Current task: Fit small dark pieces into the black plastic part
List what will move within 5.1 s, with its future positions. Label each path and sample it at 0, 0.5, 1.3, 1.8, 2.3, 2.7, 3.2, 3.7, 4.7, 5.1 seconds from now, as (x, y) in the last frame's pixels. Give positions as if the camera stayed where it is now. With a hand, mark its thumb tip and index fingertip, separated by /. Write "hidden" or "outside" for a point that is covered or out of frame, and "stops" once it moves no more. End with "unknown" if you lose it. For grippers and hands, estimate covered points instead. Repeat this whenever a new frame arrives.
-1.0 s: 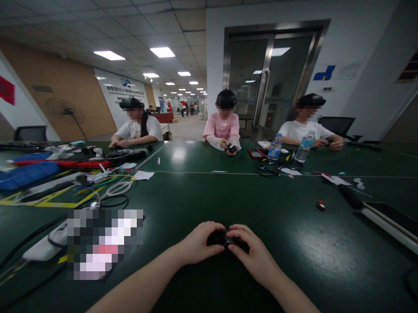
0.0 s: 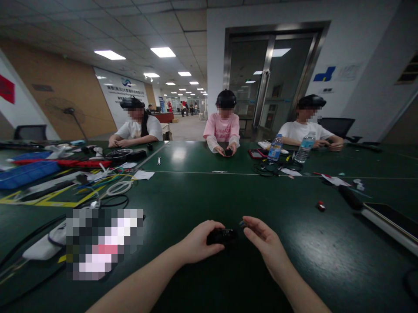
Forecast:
small dark piece: (242, 224) (245, 222) (255, 217) (258, 216) (253, 218) (234, 231) hidden hidden hidden hidden
right hand: (244, 229)/(242, 218) (247, 226)/(245, 216) (259, 218)/(256, 212) (262, 217)/(260, 211) (257, 220)/(255, 212) (236, 236)/(233, 226) (232, 247)/(225, 239) stops

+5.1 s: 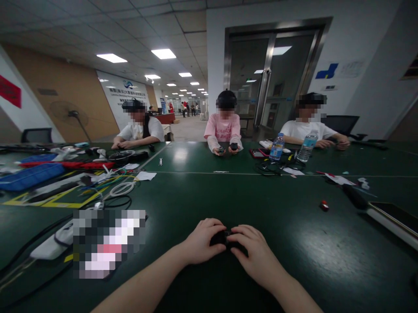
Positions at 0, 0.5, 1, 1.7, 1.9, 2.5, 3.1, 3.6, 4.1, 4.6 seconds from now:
right hand: (236, 249)/(226, 240) (239, 248)/(230, 232) (238, 247)/(230, 235) (235, 248)/(229, 237) stops

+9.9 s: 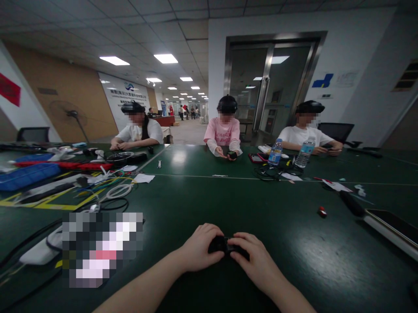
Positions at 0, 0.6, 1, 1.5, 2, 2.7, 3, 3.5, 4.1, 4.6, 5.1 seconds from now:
small dark piece: hidden hidden hidden hidden hidden hidden hidden hidden (261, 220) (266, 218) (240, 231)
right hand: (234, 253)/(227, 243) (234, 254)/(226, 242) (234, 254)/(227, 243) (233, 254)/(227, 243) (233, 253)/(227, 244) (233, 253)/(227, 242) (233, 252)/(227, 243) (233, 252)/(227, 243) (263, 222)/(263, 215) (268, 220)/(268, 215) (240, 237)/(240, 225)

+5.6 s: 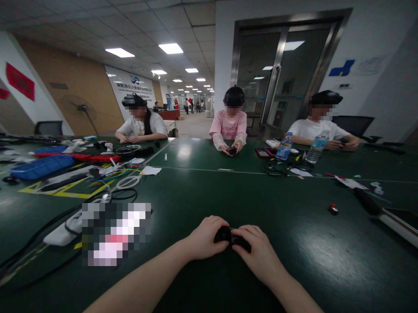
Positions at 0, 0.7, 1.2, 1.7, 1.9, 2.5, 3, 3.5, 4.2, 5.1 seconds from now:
left hand: (227, 245)/(232, 230) (226, 246)/(232, 231) (227, 242)/(231, 228) (228, 236)/(231, 223) (228, 238)/(231, 221) (231, 242)/(231, 224) (228, 242)/(231, 220) (230, 246)/(232, 224) (230, 248)/(233, 223) (230, 249)/(232, 226)
right hand: (237, 246)/(229, 234) (239, 245)/(228, 236) (242, 242)/(236, 227) (244, 236)/(239, 226) (244, 236)/(238, 231) (245, 237)/(242, 222) (244, 239)/(241, 222) (241, 243)/(234, 232) stops

